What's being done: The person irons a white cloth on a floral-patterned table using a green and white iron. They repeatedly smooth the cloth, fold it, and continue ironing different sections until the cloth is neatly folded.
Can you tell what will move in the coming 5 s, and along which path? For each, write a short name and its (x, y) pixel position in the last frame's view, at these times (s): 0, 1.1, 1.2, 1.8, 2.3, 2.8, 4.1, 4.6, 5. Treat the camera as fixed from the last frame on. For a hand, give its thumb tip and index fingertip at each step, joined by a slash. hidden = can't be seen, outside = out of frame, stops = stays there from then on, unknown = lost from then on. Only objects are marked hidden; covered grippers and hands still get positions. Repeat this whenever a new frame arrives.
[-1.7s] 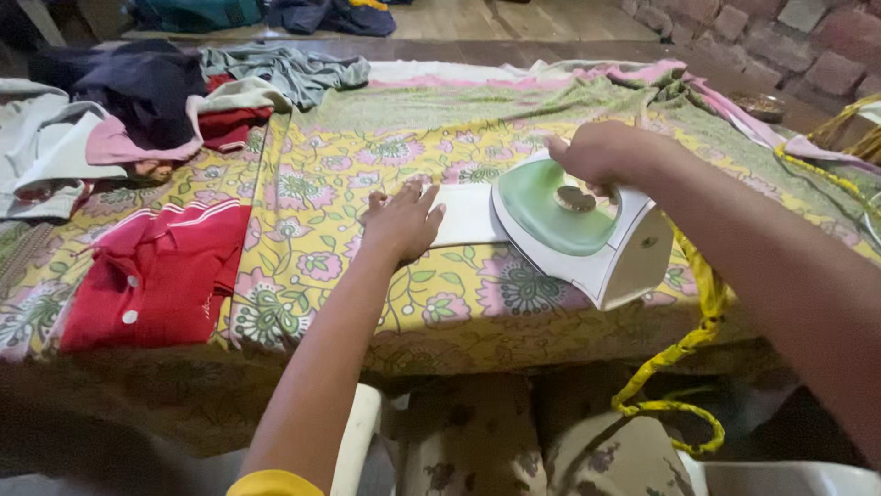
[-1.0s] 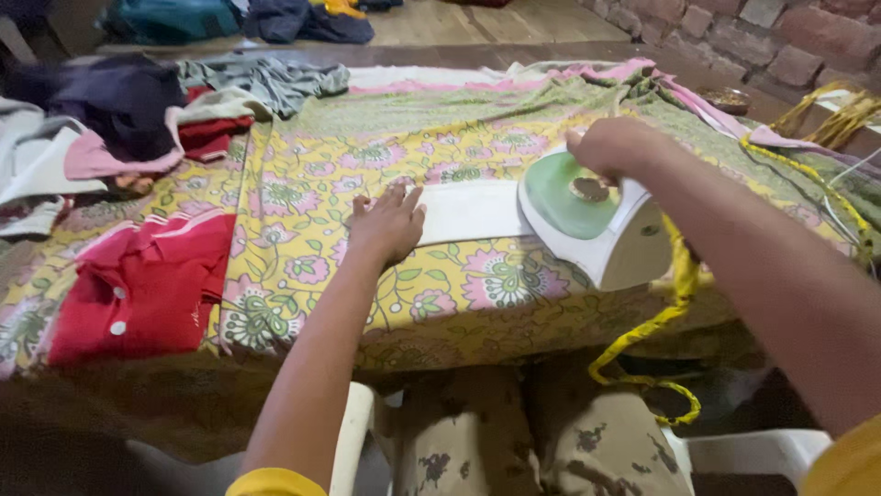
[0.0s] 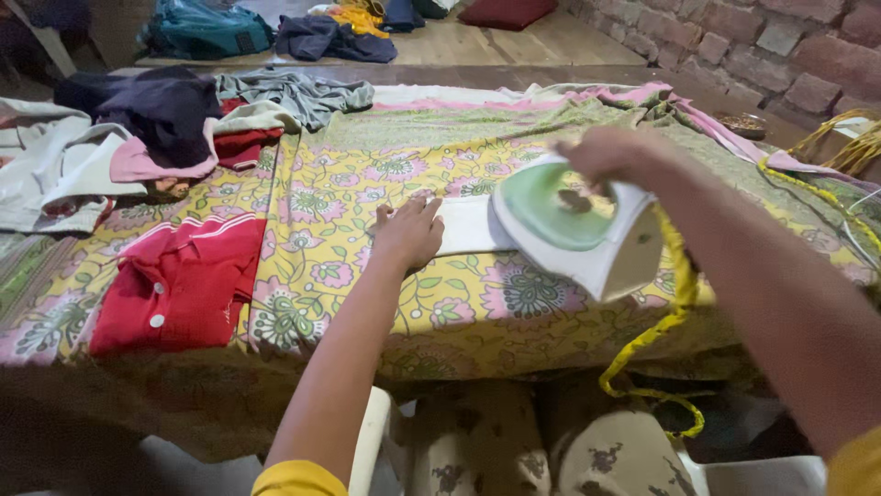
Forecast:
green and white iron with yellow cord: (578, 225) (545, 245) (539, 238) (516, 221) (509, 218) (506, 220) (500, 225) (500, 229) (511, 247)
right hand: (557, 145)/(583, 182) (512, 164)/(549, 203) (505, 159)/(542, 199) (484, 145)/(515, 180) (472, 141)/(507, 182) (472, 148)/(506, 185) (468, 145)/(500, 180) (467, 152)/(500, 187) (475, 165)/(510, 206)

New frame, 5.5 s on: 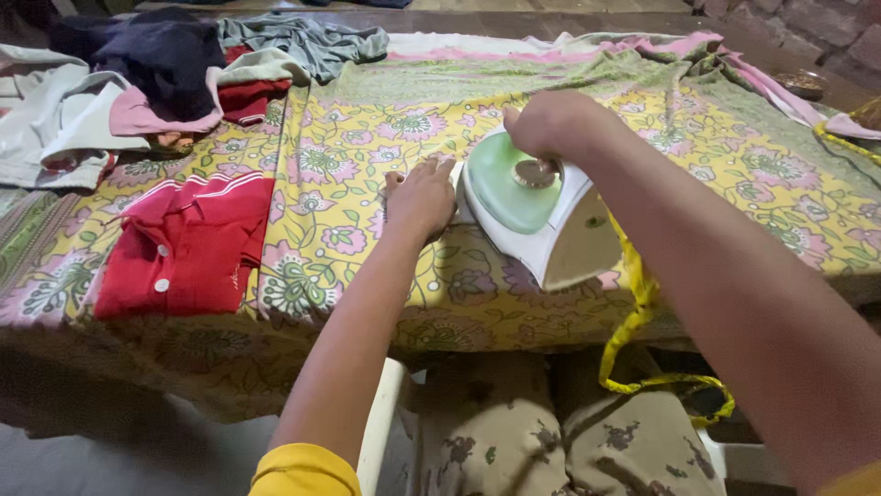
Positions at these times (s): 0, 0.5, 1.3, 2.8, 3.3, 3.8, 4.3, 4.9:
green and white iron with yellow cord: (538, 204) (563, 187) (638, 181) (539, 170) (581, 187) (604, 206) (591, 162) (618, 181)
left hand: (441, 184)/(447, 159) (443, 185)/(446, 162) (443, 181)/(446, 158) (446, 171)/(437, 155) (467, 184)/(441, 152) stops
right hand: (506, 113)/(542, 155) (538, 97)/(571, 145) (611, 99)/(651, 145) (501, 93)/(552, 135) (546, 102)/(593, 148) (571, 120)/(613, 163) (560, 84)/(599, 126) (591, 100)/(637, 145)

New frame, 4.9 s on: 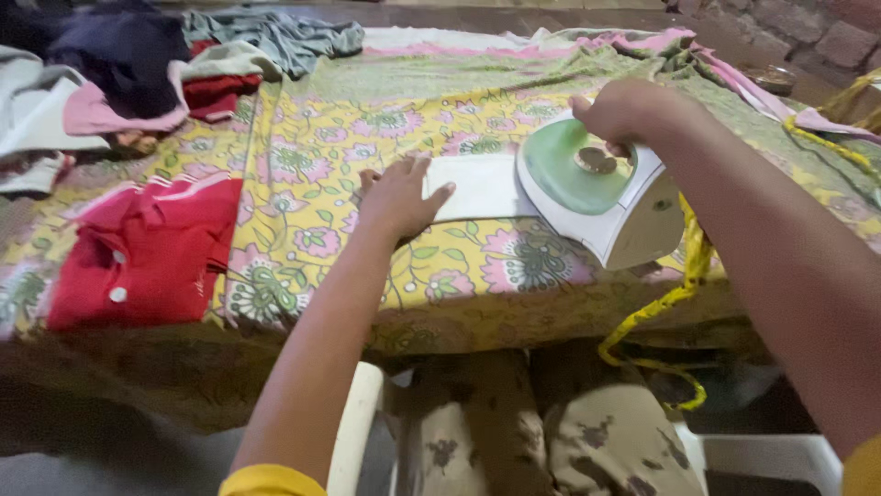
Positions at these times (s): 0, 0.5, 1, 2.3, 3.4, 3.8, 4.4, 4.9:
green and white iron with yellow cord: (599, 187) (623, 206) (608, 169) (620, 168) (597, 196) (586, 198) (560, 199) (533, 174)
left hand: (451, 188)/(426, 155) (450, 190)/(427, 159) (444, 180)/(422, 151) (444, 184)/(425, 156) (437, 185)/(419, 159) (421, 178)/(421, 165) (416, 172)/(416, 165) (415, 170)/(415, 162)
right hand: (572, 104)/(618, 151) (596, 120)/(647, 167) (580, 88)/(632, 137) (596, 89)/(638, 132) (579, 110)/(612, 155) (571, 106)/(602, 154) (546, 117)/(564, 141) (505, 84)/(532, 126)

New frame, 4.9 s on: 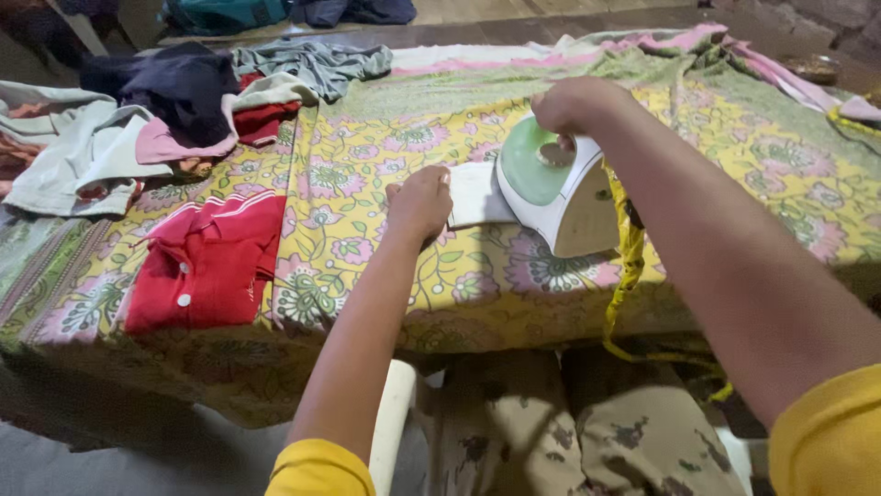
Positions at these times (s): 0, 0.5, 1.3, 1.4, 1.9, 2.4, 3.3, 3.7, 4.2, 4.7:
green and white iron with yellow cord: (559, 182) (553, 186) (527, 198) (538, 208) (519, 194) (508, 202) (555, 197) (587, 189) (616, 188) (613, 193)
left hand: (444, 179)/(444, 171) (447, 177)/(449, 172) (441, 173)/(438, 169) (441, 175)/(439, 171) (438, 189)/(436, 161) (433, 186)/(437, 172) (448, 190)/(448, 166) (450, 191)/(449, 168) (452, 191)/(451, 170) (613, 444)/(607, 441)
right hand: (531, 96)/(559, 136) (522, 98)/(551, 128) (497, 109)/(528, 152) (503, 116)/(533, 159) (485, 106)/(513, 149) (472, 111)/(506, 152) (523, 110)/(554, 147) (555, 103)/(592, 146) (596, 109)/(628, 149) (624, 135)/(622, 137)

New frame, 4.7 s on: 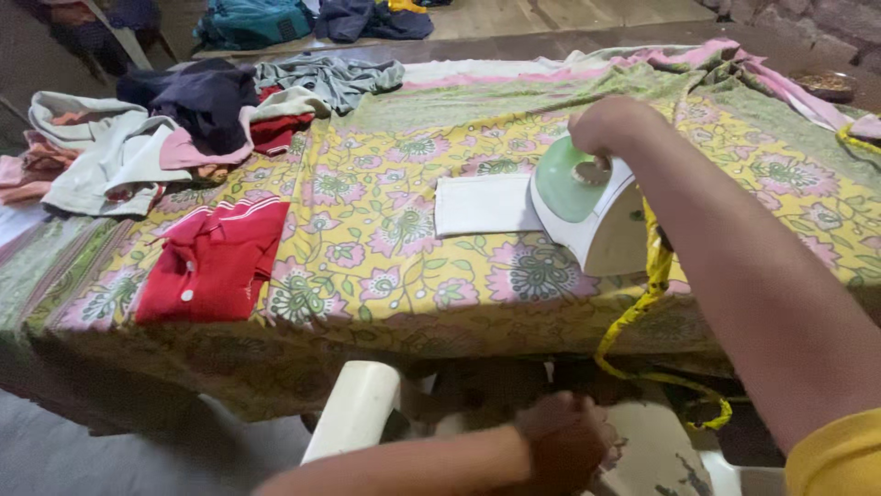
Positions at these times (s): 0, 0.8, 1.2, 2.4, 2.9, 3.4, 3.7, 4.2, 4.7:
green and white iron with yellow cord: (591, 200) (584, 196) (578, 199) (581, 183) (583, 188) (577, 185) stops
left hand: (582, 445)/(576, 441) (594, 423)/(587, 420) (599, 431)/(593, 427) (593, 381)/(585, 378) (581, 393)/(573, 390) (590, 393)/(581, 390) (586, 377)/(577, 374) (597, 366)/(585, 361) (598, 375)/(586, 369)
right hand: (598, 143)/(598, 145) (569, 115)/(596, 153) (563, 117)/(591, 157) (562, 105)/(591, 144) stops

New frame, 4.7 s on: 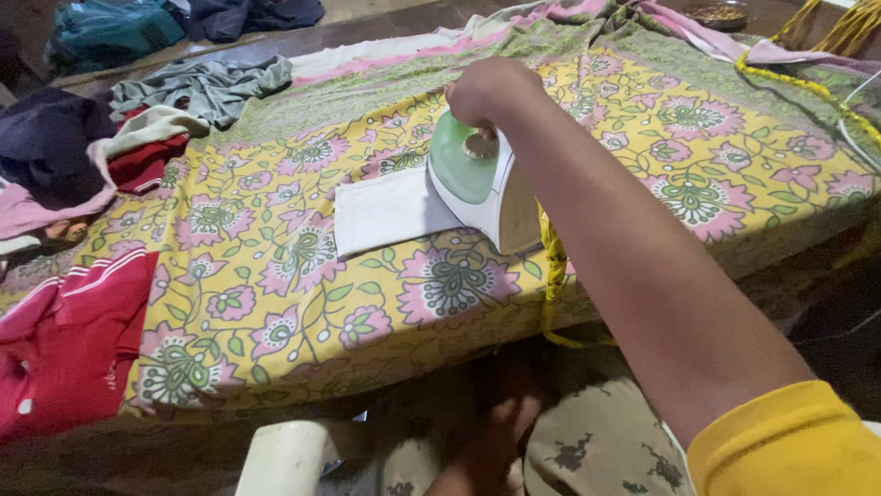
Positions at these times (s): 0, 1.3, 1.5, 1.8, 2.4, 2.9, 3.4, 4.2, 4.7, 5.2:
green and white iron with yellow cord: (482, 175) (495, 176) (489, 180) (492, 176) (522, 170) (544, 174) (533, 192) (462, 206) (449, 208) (427, 201)
folded white cloth: (392, 209) (392, 209) (392, 209) (392, 209) (392, 209) (392, 209) (392, 209) (378, 214) (366, 215) (350, 226)
left hand: (544, 376)/(533, 370) (539, 393)/(528, 387) (436, 223)/(433, 219) (412, 203)/(370, 168) (411, 207)/(368, 179) (409, 212)/(370, 184) (386, 206)/(364, 181) (344, 218)/(331, 182) (330, 215)/(325, 193) (316, 211)/(315, 187)
right hand: (452, 89)/(484, 126) (452, 100)/(493, 129) (454, 124)/(489, 113) (473, 134)/(463, 83) (513, 125)/(510, 77) (548, 125)/(535, 76) (520, 139)/(516, 110) (446, 139)/(464, 131) (426, 148)/(441, 133) (405, 145)/(424, 137)

